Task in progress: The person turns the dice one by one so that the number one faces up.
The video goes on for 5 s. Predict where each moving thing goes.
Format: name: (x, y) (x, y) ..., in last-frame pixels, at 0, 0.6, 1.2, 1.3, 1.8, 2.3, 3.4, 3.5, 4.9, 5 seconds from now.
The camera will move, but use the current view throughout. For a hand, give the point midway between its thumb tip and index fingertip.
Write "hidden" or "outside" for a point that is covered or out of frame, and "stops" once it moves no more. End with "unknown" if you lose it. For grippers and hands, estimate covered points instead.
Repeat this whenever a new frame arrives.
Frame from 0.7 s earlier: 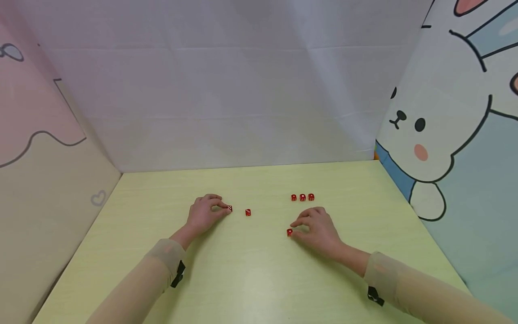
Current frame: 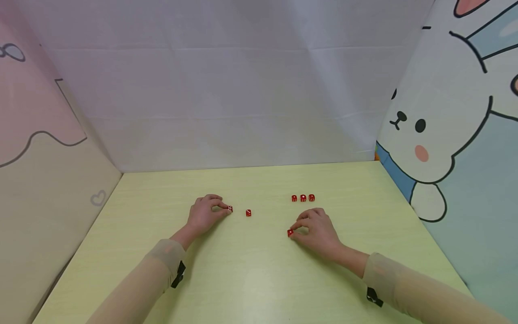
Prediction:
small red die: (291, 232) (295, 229) (311, 221) (314, 219) (326, 208) (328, 197) (322, 194) stops
right hand: (290, 235) (295, 231) (311, 223) (314, 221) (327, 209) (328, 198) (321, 195) stops

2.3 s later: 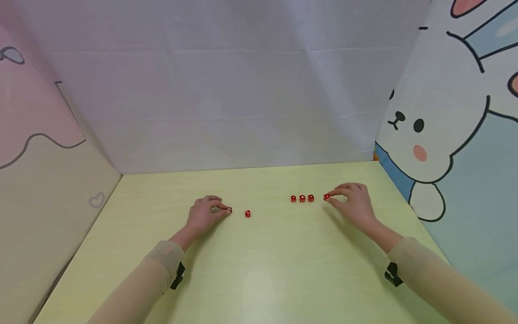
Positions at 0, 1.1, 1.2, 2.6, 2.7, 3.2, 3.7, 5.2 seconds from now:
right hand: (327, 198) (320, 195) (320, 196) (320, 197) (320, 196) (323, 194) (319, 195) (297, 213)

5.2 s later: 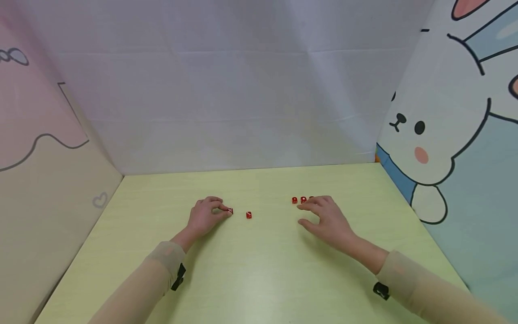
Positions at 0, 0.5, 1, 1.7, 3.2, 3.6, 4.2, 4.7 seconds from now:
small red die: (248, 215) (248, 215) (248, 215) (248, 215) (249, 216) (251, 213) (269, 209) (280, 220)
right hand: (297, 215) (289, 224) (280, 226) (259, 217) (248, 216) (250, 214) (268, 211) (280, 222)

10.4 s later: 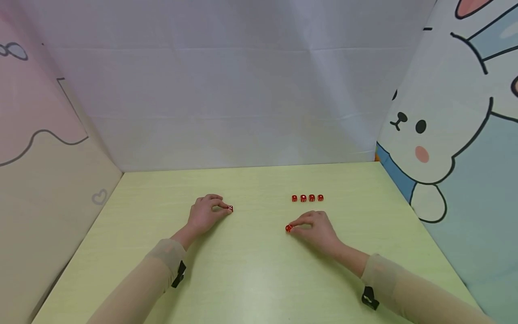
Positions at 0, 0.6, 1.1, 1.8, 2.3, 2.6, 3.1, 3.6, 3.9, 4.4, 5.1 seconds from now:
small red die: (288, 229) (290, 232) (292, 232) (292, 232) (292, 232) (293, 232) (293, 232) (314, 218) (331, 205) (331, 196) (330, 198)
right hand: (289, 229) (290, 232) (294, 234) (294, 233) (293, 232) (292, 233) (293, 233) (314, 219) (330, 206) (330, 196) (329, 197)

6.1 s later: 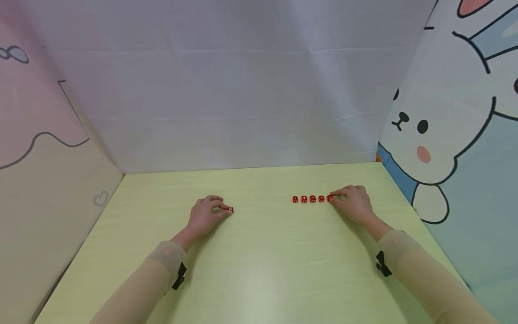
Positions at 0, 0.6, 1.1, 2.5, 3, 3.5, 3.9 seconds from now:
small red die: (231, 210) (231, 209) (231, 210) (253, 214) (263, 229) stops
left hand: (228, 212) (228, 212) (228, 212) (250, 216) (260, 231) stops

